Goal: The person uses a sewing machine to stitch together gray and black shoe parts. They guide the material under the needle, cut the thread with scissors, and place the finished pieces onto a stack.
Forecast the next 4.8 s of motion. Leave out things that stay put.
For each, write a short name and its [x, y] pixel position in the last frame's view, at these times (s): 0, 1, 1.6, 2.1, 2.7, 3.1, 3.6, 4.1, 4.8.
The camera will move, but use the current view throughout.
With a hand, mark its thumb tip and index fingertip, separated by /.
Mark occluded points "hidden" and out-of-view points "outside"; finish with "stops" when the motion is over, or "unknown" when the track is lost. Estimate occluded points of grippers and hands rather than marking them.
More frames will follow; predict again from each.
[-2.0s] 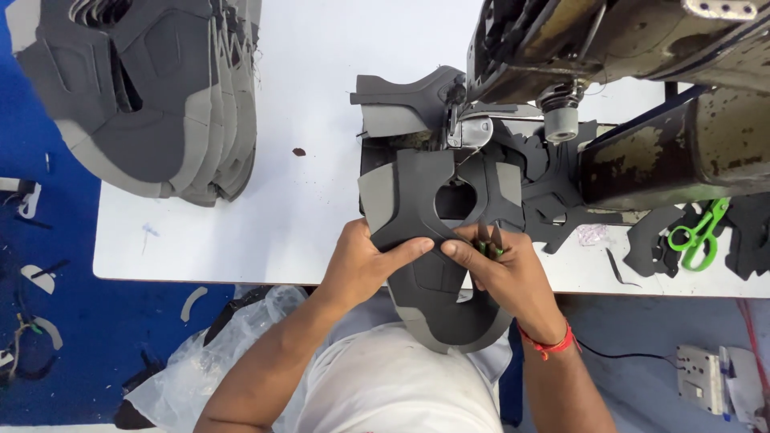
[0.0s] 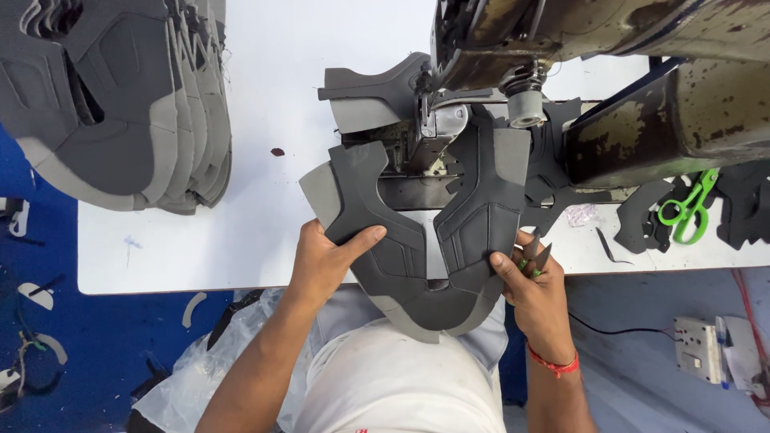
gray and black shoe upper: [421, 255] [414, 253] [430, 250] [443, 257] [450, 265] [451, 265] [444, 250] [442, 243] [439, 241]
small green thread snips: [533, 259] [538, 261] [491, 242] [512, 255] [520, 287] [523, 289] [515, 280] [496, 272] [499, 268]
left hand: [380, 232]/[373, 223] [385, 239]/[378, 230] [417, 244]/[412, 231] [414, 233]/[416, 225] [421, 231]/[415, 202] [427, 240]/[420, 221] [417, 207]/[409, 190] [406, 204]/[402, 188] [405, 198]/[398, 187]
right hand: [495, 255]/[498, 231] [506, 243]/[512, 227] [446, 249]/[442, 235] [467, 257]/[468, 246] [476, 278]/[483, 264] [478, 278]/[484, 264] [472, 274]/[476, 261] [458, 264]/[465, 252] [460, 262]/[467, 251]

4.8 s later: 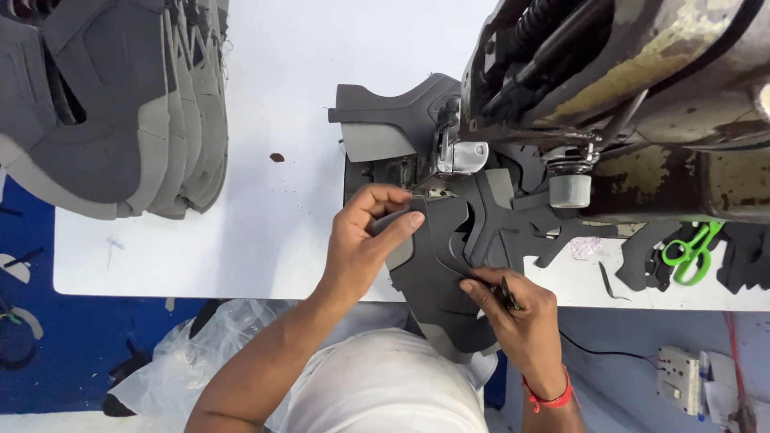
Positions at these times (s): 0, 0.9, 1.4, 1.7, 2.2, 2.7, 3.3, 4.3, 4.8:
gray and black shoe upper: [448, 265] [444, 244] [444, 242] [441, 239] [437, 222] [416, 202] [397, 211] [394, 196] [397, 184]
small green thread snips: [508, 296] [521, 277] [522, 268] [522, 259] [523, 226] [510, 200] [499, 192] [492, 197] [491, 204]
left hand: [416, 218]/[409, 204] [441, 171]/[433, 161] [445, 182]/[425, 148] [440, 177]/[424, 135] [426, 183]/[399, 127] [434, 132]/[442, 103] [445, 164]/[420, 125] [436, 165]/[429, 110] [436, 140]/[430, 92]
right hand: [467, 286]/[475, 273] [474, 268]/[479, 259] [474, 258]/[477, 251] [472, 249]/[475, 244] [474, 216]/[477, 212] [462, 191]/[462, 201] [456, 183]/[450, 191] [453, 183]/[439, 200] [467, 188]/[461, 203]

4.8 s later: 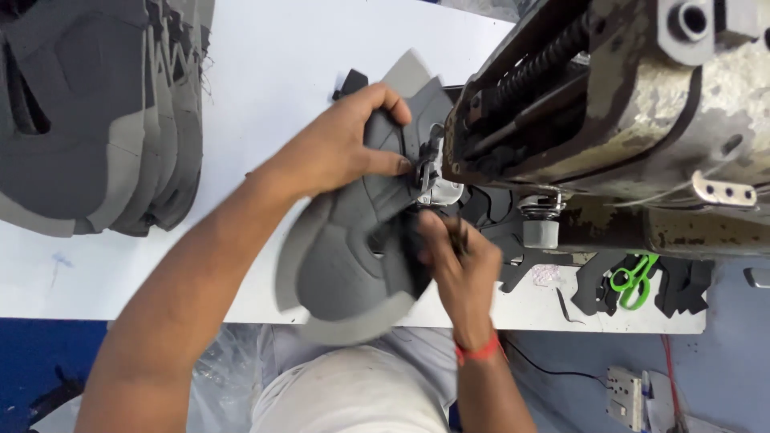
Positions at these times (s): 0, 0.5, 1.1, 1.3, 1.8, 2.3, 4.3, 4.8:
gray and black shoe upper: [367, 214] [413, 232] [409, 216] [405, 209] [395, 192] [376, 196] [414, 218] [419, 219]
gray and black shoe upper: [354, 87] [354, 87] [354, 87] [354, 87] outside outside [377, 19] [377, 19]
small green thread snips: [457, 235] [534, 313] [502, 296] [499, 291] [531, 270] [376, 227] hidden hidden
left hand: [406, 174]/[400, 127] [387, 174]/[360, 143] [324, 107]/[270, 62] [339, 37]/[300, 12] outside/[262, 0] [177, 145]/[180, 134] [415, 200]/[416, 175] [423, 201]/[423, 176]
right hand: [435, 219]/[428, 232] [492, 274]/[533, 239] [461, 270]/[484, 248] [458, 268]/[480, 249] [506, 252]/[534, 237] [339, 221]/[379, 197] unknown

